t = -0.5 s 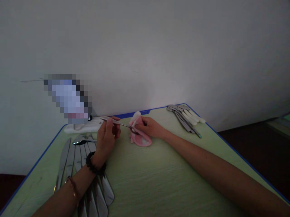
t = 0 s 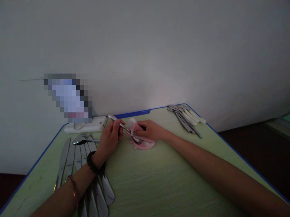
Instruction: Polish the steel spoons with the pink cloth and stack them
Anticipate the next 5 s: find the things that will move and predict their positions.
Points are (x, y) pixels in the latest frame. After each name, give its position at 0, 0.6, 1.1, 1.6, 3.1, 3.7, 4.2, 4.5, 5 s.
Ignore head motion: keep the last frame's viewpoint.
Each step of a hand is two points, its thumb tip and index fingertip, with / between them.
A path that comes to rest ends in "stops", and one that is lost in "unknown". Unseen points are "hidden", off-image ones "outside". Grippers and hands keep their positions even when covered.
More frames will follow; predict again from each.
pink and white striped cloth: (140, 139) (138, 129) (142, 120) (146, 114) (147, 115) (148, 116) (145, 118) stops
steel spoon: (125, 128) (123, 125) (128, 122) (142, 126) (142, 124) (143, 126) (143, 121) stops
left hand: (119, 119)/(123, 124) (117, 119)/(121, 121) (114, 117)/(124, 121) (140, 139)/(142, 139) (138, 136)/(134, 145) (139, 142)/(135, 148) (137, 136)/(133, 142) (138, 140)/(132, 146) (138, 138)/(133, 146)
right hand: (135, 133)/(136, 134) (135, 125)/(136, 126) (140, 115)/(140, 117) (146, 108)/(144, 113) (146, 110)/(147, 108) (147, 108)/(147, 109) (145, 108)/(142, 112) stops

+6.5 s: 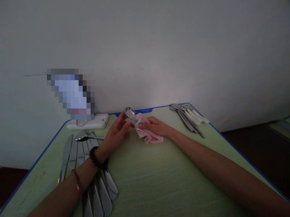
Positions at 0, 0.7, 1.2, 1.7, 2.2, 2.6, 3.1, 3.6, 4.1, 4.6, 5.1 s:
pink and white striped cloth: (148, 132) (148, 134) (147, 133) (145, 132) (148, 151) stops
steel spoon: (137, 121) (133, 123) (124, 120) (118, 116) (114, 116) (121, 118) (134, 113) (159, 109) (171, 120) (172, 118) (174, 115)
left hand: (132, 121)/(131, 109) (127, 117)/(124, 108) (116, 113)/(112, 106) (122, 114)/(124, 118) (117, 113)/(120, 116) (125, 115)/(129, 119) (136, 126)/(137, 121) (139, 131)/(142, 129) (143, 141)/(145, 141) stops
right hand: (139, 126)/(142, 131) (136, 129)/(141, 134) (136, 127)/(140, 132) (136, 126)/(138, 131) (144, 111)/(142, 107) (136, 121)/(135, 124) (137, 120)/(137, 123) (164, 119)/(158, 110) (173, 124)/(170, 121) (174, 120)/(170, 117) (175, 118)/(172, 115)

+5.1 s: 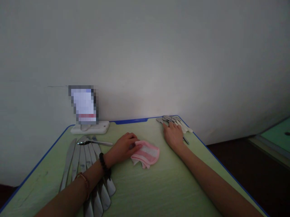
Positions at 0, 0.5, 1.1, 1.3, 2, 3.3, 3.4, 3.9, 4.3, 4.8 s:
pink and white striped cloth: (145, 154) (145, 154) (140, 140) (140, 140) (138, 134) (142, 130) (147, 128) (148, 127) (148, 125) (145, 128)
steel spoon: (95, 142) (95, 142) (95, 142) (95, 142) (86, 141) hidden hidden (134, 141) (131, 142) (128, 137)
left hand: (140, 145)/(140, 145) (121, 146)/(122, 140) (107, 146)/(110, 142) (106, 142)/(108, 141) (108, 143)/(112, 143) (121, 137)/(125, 139) (128, 137)/(133, 138) (133, 158)/(139, 150) (134, 150)/(133, 146) (121, 144)/(123, 146)
right hand: (165, 127)/(164, 125) (149, 134)/(145, 126) (145, 132)/(143, 127) (145, 131)/(143, 126) (142, 127)/(140, 125) (144, 124)/(143, 124) (148, 121)/(146, 121) (151, 118)/(148, 120) stops

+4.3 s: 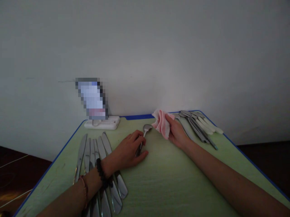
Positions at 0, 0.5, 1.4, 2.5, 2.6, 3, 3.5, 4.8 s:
pink and white striped cloth: (162, 123) (158, 126) (162, 119) (160, 118) (159, 120) (156, 124) (159, 121) (157, 120)
steel spoon: (142, 140) (138, 134) (139, 125) (143, 128) (143, 129) (145, 134) stops
left hand: (146, 151)/(145, 146) (132, 142)/(134, 144) (134, 132)/(135, 138) (138, 133)/(140, 138) (138, 133)/(140, 138) (140, 139)/(141, 140) (143, 141)/(139, 149) (143, 142)/(139, 150)
right hand: (165, 114)/(161, 114) (163, 115)/(160, 116) (174, 111)/(168, 110) (174, 110)/(158, 115) (167, 113)/(158, 116) (154, 125)/(153, 126) (161, 116)/(155, 122) (158, 119)/(156, 121)

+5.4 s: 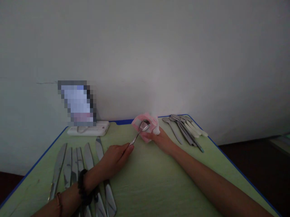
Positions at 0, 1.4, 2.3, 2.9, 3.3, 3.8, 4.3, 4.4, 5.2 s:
left hand: (133, 146)/(128, 157) (132, 143)/(126, 155) (133, 145)/(135, 153) (134, 146)/(135, 155) (134, 146)/(135, 155) (131, 142)/(132, 145) stops
right hand: (145, 132)/(142, 123) (162, 116)/(148, 117) (147, 132)/(145, 126) (147, 128)/(145, 126) (146, 130)/(144, 126) (156, 118)/(147, 117) (149, 125)/(144, 119) (148, 128)/(144, 120) (154, 120)/(149, 120)

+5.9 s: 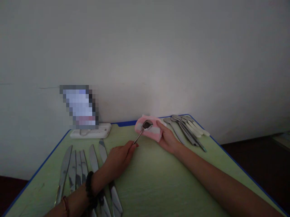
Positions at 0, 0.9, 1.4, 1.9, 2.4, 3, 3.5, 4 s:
left hand: (133, 146)/(136, 148) (134, 147)/(132, 154) (135, 148)/(135, 142) (134, 148)/(136, 143) (134, 148)/(137, 144) (134, 148)/(137, 141) (134, 148)/(139, 137) (134, 150)/(139, 139)

